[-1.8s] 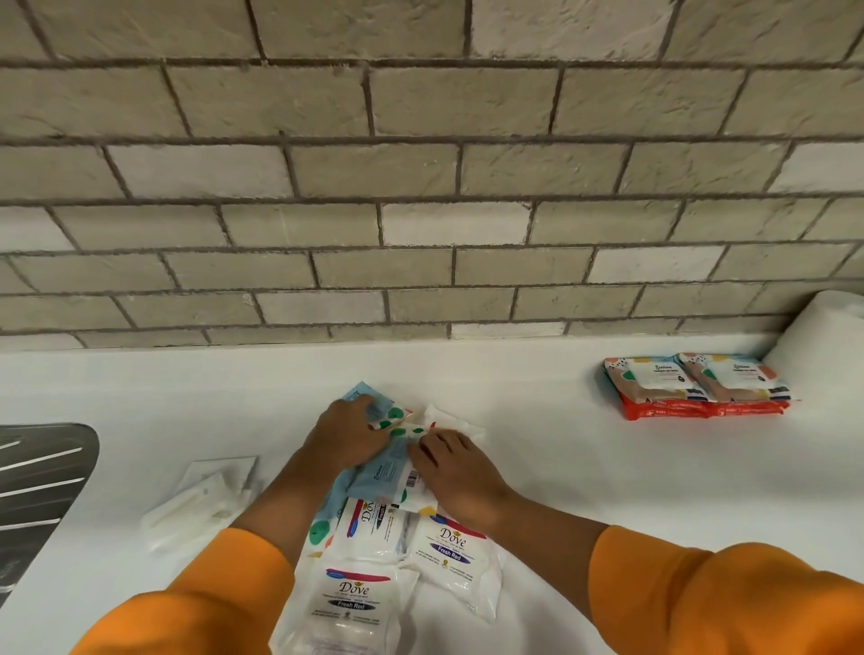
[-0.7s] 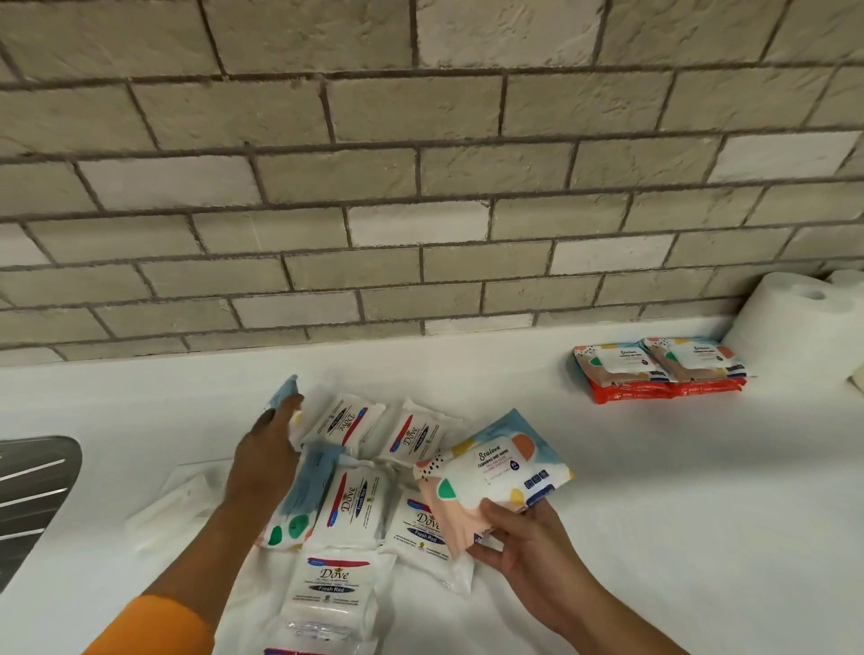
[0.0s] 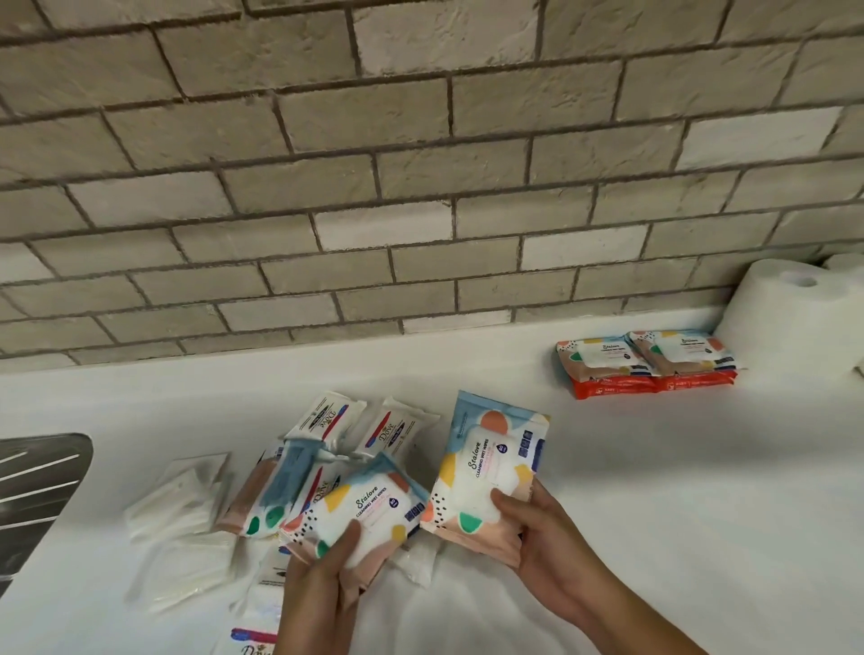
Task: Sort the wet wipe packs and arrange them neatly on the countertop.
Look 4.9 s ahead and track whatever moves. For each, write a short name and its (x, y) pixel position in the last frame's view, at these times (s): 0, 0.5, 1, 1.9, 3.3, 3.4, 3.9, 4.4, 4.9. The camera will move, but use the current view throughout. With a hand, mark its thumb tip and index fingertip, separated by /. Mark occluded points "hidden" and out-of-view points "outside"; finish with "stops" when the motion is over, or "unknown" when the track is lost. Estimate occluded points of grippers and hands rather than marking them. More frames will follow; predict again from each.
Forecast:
colorful patterned wet wipe pack: (486, 473) (678, 383) (693, 342) stops
colorful patterned wet wipe pack: (358, 520) (442, 507) (480, 507) (532, 494) (612, 337) (611, 339) (603, 349) stops
left hand: (361, 530)/(355, 510) (436, 509)/(444, 491) (476, 508)/(462, 489) (519, 494)/(518, 479) (417, 506)/(418, 493) (410, 505)/(411, 492) (392, 499)/(393, 487) (333, 505)/(344, 496) (301, 549)/(309, 540)
right hand: (492, 500)/(483, 464) (666, 398)/(669, 383) (686, 343)/(694, 354) (591, 505)/(569, 526) (613, 346)/(627, 345) (612, 350)/(627, 349) (608, 348)/(620, 350) (566, 406)/(573, 403) (421, 515)/(421, 506)

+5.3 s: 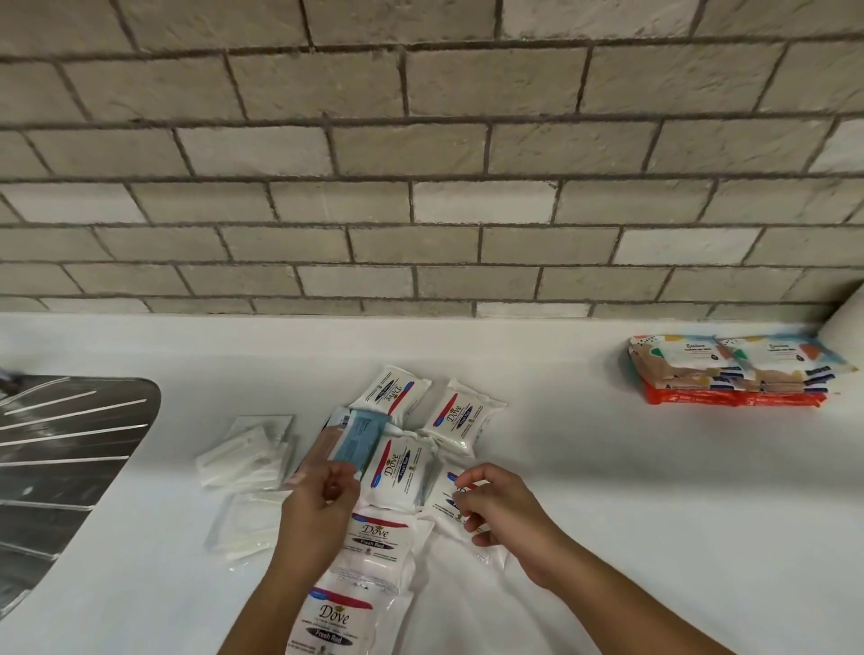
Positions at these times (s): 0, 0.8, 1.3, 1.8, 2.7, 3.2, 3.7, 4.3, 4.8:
colorful patterned wet wipe pack: (340, 446) (353, 437) (415, 444) (539, 480) (675, 453) (717, 425) (749, 382) (730, 349) (745, 350)
left hand: (352, 482)/(355, 470) (370, 461)/(339, 432) (404, 429)/(441, 426) (522, 466)/(531, 447) (658, 460)/(643, 442) (715, 451)/(702, 431) (765, 418)/(743, 386) (732, 352)/(707, 336) (736, 373)/(719, 355)
right hand: (457, 500)/(455, 490) (482, 496)/(479, 486) (485, 465)/(478, 470) (569, 454)/(545, 435) (727, 469)/(721, 413) (787, 436)/(779, 416) (800, 392)/(801, 376) (773, 371)/(779, 366) (809, 380)/(821, 360)

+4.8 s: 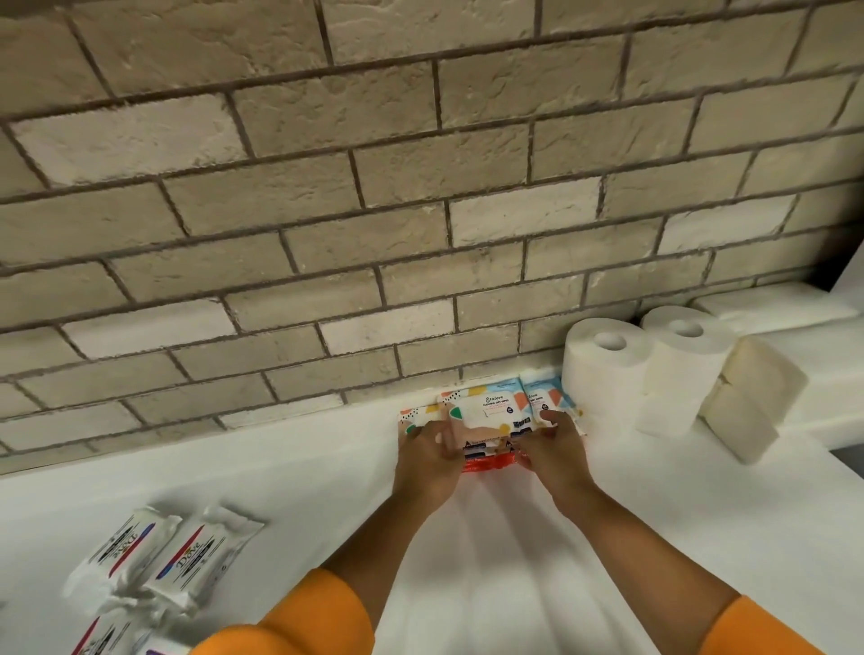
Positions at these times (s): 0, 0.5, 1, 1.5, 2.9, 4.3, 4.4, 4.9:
white Dove wipe pack: (165, 648) (165, 648) (165, 648) (165, 648) outside (291, 529) (294, 525) (350, 461)
white Dove wipe pack: (200, 556) (200, 556) (200, 556) (200, 556) (166, 564) (120, 595) stops
left hand: (461, 446)/(454, 427) (400, 549)/(405, 536) outside outside (160, 616)/(176, 559) (123, 647)/(112, 596) stops
right hand: (523, 442)/(535, 416) (483, 560)/(480, 534) outside/(337, 641) outside outside (295, 585)/(296, 547) (297, 576)/(304, 538) (352, 506)/(369, 466)

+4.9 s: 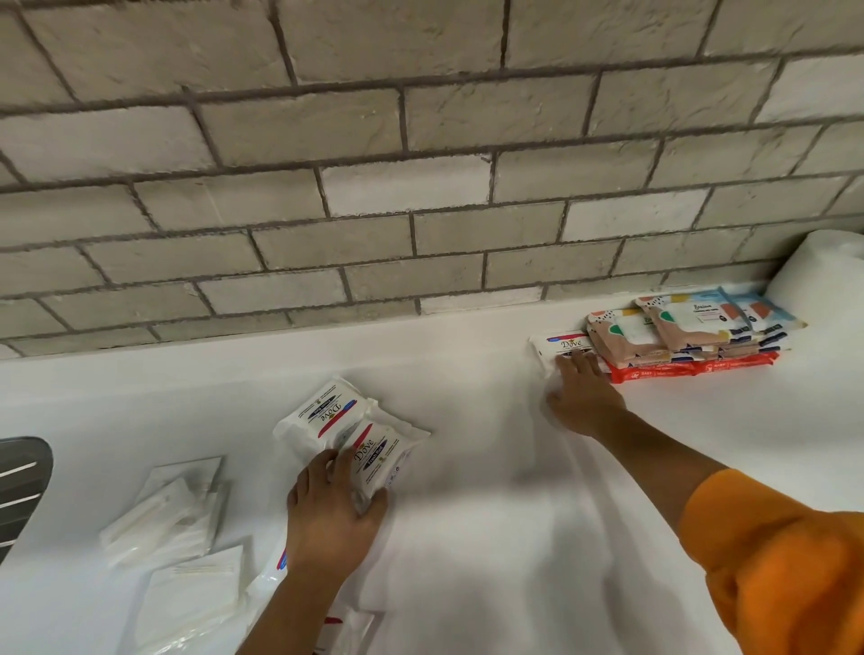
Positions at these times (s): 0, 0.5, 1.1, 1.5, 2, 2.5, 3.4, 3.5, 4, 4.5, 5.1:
white Dove wipe pack: (379, 451) (419, 468) (415, 464) (420, 464) (449, 414) (490, 369) (508, 370) stops
white Dove wipe pack: (275, 565) (275, 565) (275, 565) (303, 536) (335, 502) (340, 491) (384, 542) (387, 547) (436, 613) (463, 647) (469, 623)
white Dove wipe pack: (346, 631) (346, 631) (346, 631) (346, 631) (346, 631) (346, 631) (346, 631) (346, 631) (346, 631) (297, 654) (310, 638)
left hand: (381, 497)/(352, 457) (401, 511)/(387, 460) (408, 511)/(385, 476) (383, 506)/(339, 470) (364, 526)/(314, 496) (366, 486)/(341, 464) (424, 567)/(397, 491) (434, 575)/(400, 493) (345, 617)/(351, 586) outside/(265, 628) (300, 620)/outside
right hand: (553, 397)/(559, 363) (490, 465)/(483, 429) (421, 539)/(405, 486) (428, 505)/(408, 437) (450, 446)/(446, 391) (493, 396)/(490, 353) (441, 506)/(411, 505) (421, 534)/(411, 515) (466, 617)/(458, 577) outside/(465, 610) (496, 616)/(472, 590)

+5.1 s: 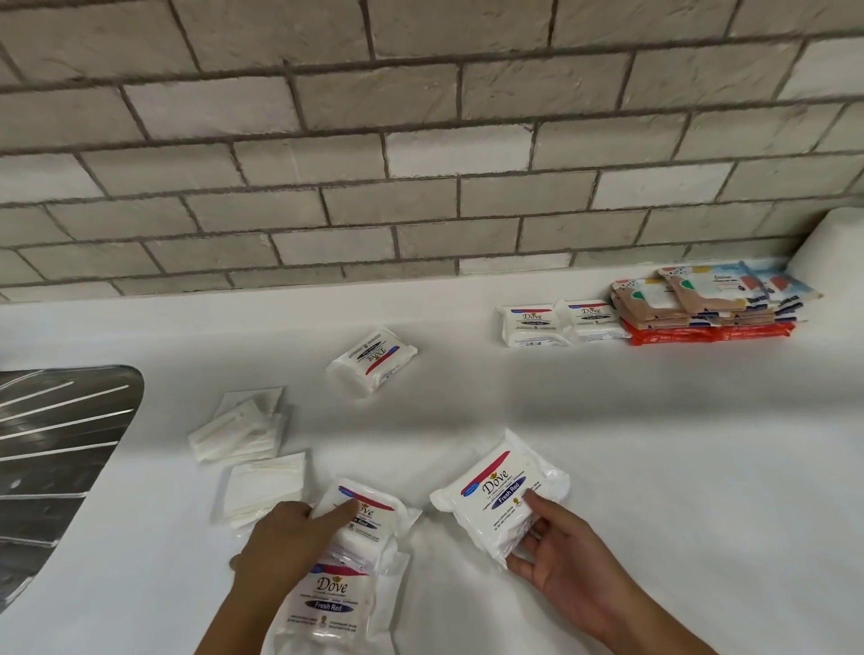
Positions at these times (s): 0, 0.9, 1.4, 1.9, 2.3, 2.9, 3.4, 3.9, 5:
white Dove wipe pack: (501, 494) (581, 331) (590, 307) stops
white Dove wipe pack: (365, 517) (415, 404) (445, 371) (508, 325) (518, 311) (527, 308) stops
left hand: (361, 493)/(335, 535) (406, 402)/(415, 406) (436, 372)/(439, 362) (502, 326)/(507, 322) (521, 322)/(521, 322) (530, 326)/(512, 314) (519, 329)/(518, 310) (521, 327)/(521, 316) (367, 468)/(375, 453)
right hand: (521, 504)/(500, 490) (587, 340)/(585, 330) (594, 306)/(592, 317) (599, 304)/(595, 323) (588, 314)/(586, 320) (589, 324)/(592, 320) (586, 330)/(587, 329) (588, 318)/(577, 326) (431, 489)/(426, 482)

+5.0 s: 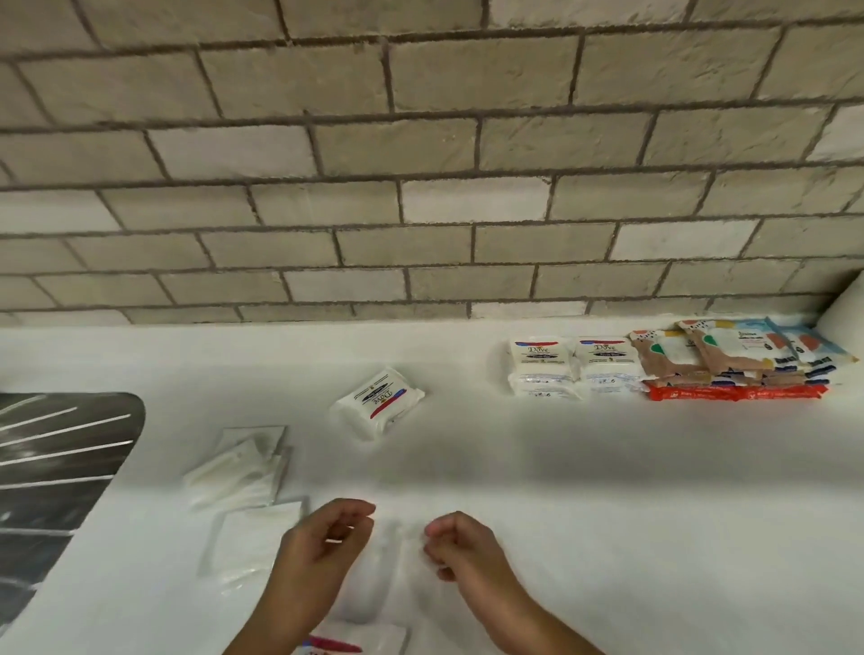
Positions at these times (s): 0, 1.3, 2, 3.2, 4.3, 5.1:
white Dove wipe pack: (348, 642) (345, 618) (462, 556) (549, 444) (609, 345) (612, 340)
white Dove wipe pack: (378, 401) (378, 401) (378, 401) (396, 427) (540, 352) (545, 347)
left hand: (361, 535)/(371, 521) outside/(335, 599) (412, 490)/(400, 479) (402, 436)/(401, 435) (551, 357)/(527, 362) (558, 363)/(522, 332)
right hand: (430, 560)/(424, 552) outside/(406, 598) (452, 588)/(440, 549) (553, 449)/(548, 436) (618, 367)/(649, 362) (597, 366)/(605, 342)

